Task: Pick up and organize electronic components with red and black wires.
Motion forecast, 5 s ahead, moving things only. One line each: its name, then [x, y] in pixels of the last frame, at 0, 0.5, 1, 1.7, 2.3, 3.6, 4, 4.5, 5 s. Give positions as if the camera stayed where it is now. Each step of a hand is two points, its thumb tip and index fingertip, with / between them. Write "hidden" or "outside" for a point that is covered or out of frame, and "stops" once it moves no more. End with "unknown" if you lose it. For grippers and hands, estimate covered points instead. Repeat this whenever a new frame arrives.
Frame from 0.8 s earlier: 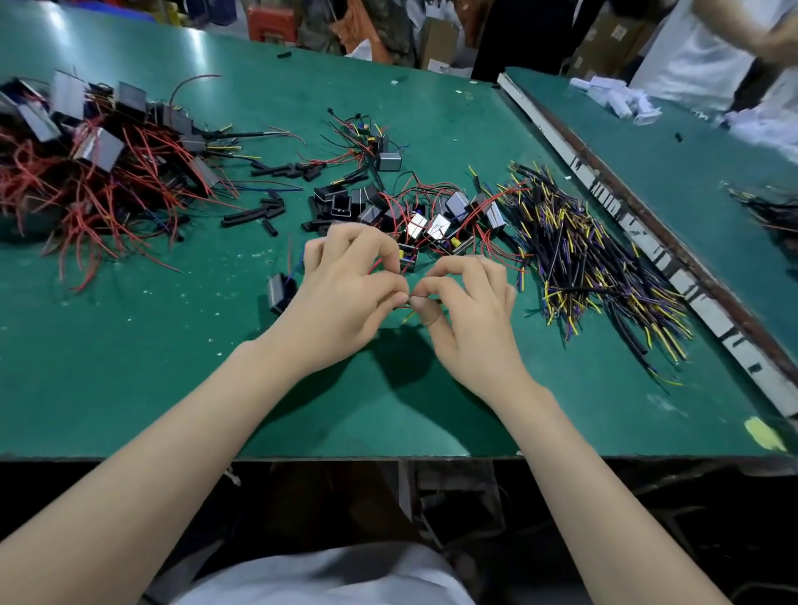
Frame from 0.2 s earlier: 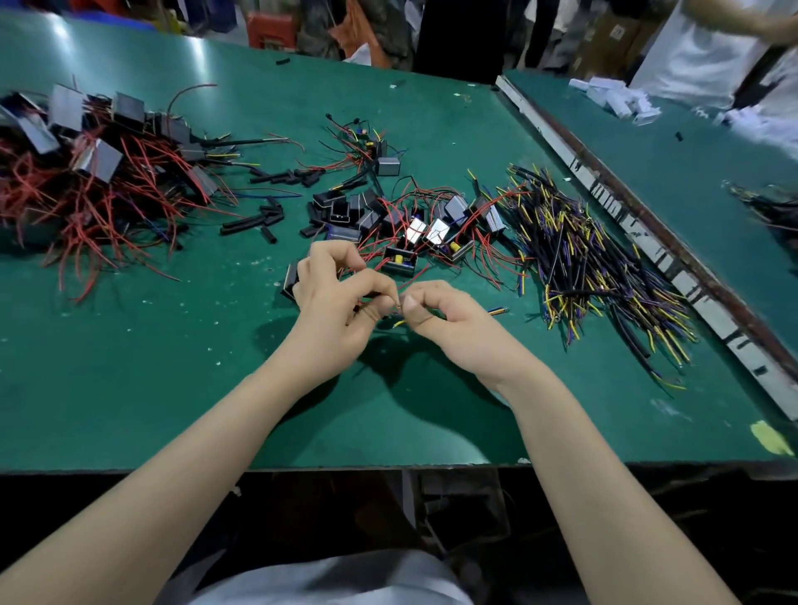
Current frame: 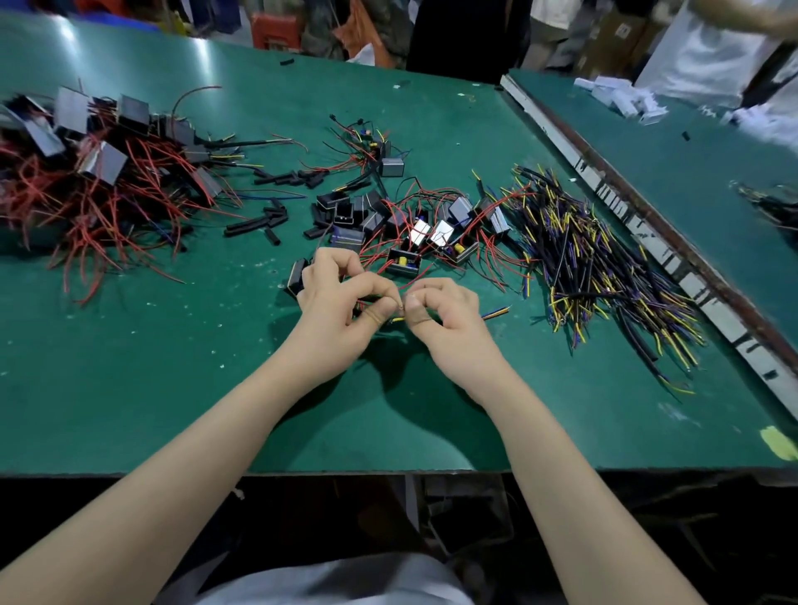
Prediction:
small black box component with wire leads: [298, 277] [294, 284] [293, 281] [292, 288] [293, 288] [282, 286] [293, 287] [280, 297] [266, 307]
black sleeved cable with yellow and purple wires: [486, 316] [493, 310] [450, 304] [481, 314] [491, 323] [422, 314] [473, 300] [447, 320] [440, 316]
left hand: [392, 296]/[399, 301] [403, 297]/[396, 301] [398, 281]/[399, 281] [400, 292]/[398, 293] [403, 303]/[401, 306] [394, 302]/[396, 305] [403, 305]/[397, 306] [399, 306]/[396, 303] [393, 305]/[393, 302]
right hand: [403, 297]/[398, 314] [416, 293]/[404, 310] [418, 289]/[410, 283] [407, 305]/[398, 303] [415, 315]/[407, 328] [402, 305]/[402, 313] [424, 315]/[408, 327] [412, 307]/[409, 326] [412, 310]/[406, 314]

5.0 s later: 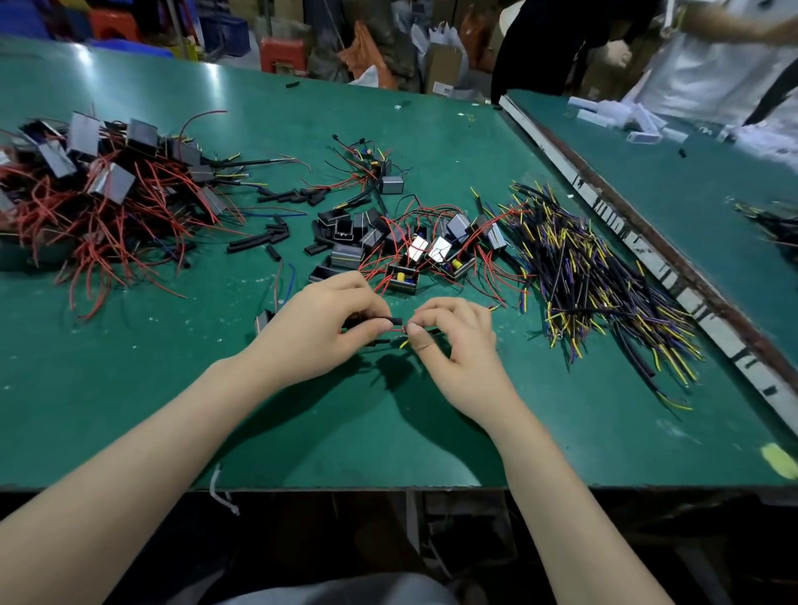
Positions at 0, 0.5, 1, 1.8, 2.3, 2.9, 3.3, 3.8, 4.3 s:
small black box component with wire leads: [264, 323] [256, 329] [262, 325] [252, 345] [259, 372] [238, 343] [241, 340] [246, 335] [250, 331]
black sleeved cable with yellow and purple wires: [436, 332] [437, 336] [441, 340] [441, 339] [427, 335] [441, 350] stops
left hand: [389, 321]/[389, 318] [386, 325]/[386, 324] [398, 322]/[400, 319] [401, 316]/[402, 313] [382, 335]/[370, 358] [409, 338]/[397, 328] [377, 325]/[362, 340] [369, 344]/[364, 339] [404, 329]/[392, 321]
right hand: [408, 326]/[403, 330] [407, 327]/[402, 337] [411, 328]/[407, 336] [408, 333]/[407, 331] [416, 329]/[418, 331] [412, 336]/[405, 330] [408, 334]/[408, 323] [405, 338]/[411, 310] [405, 341]/[411, 309]

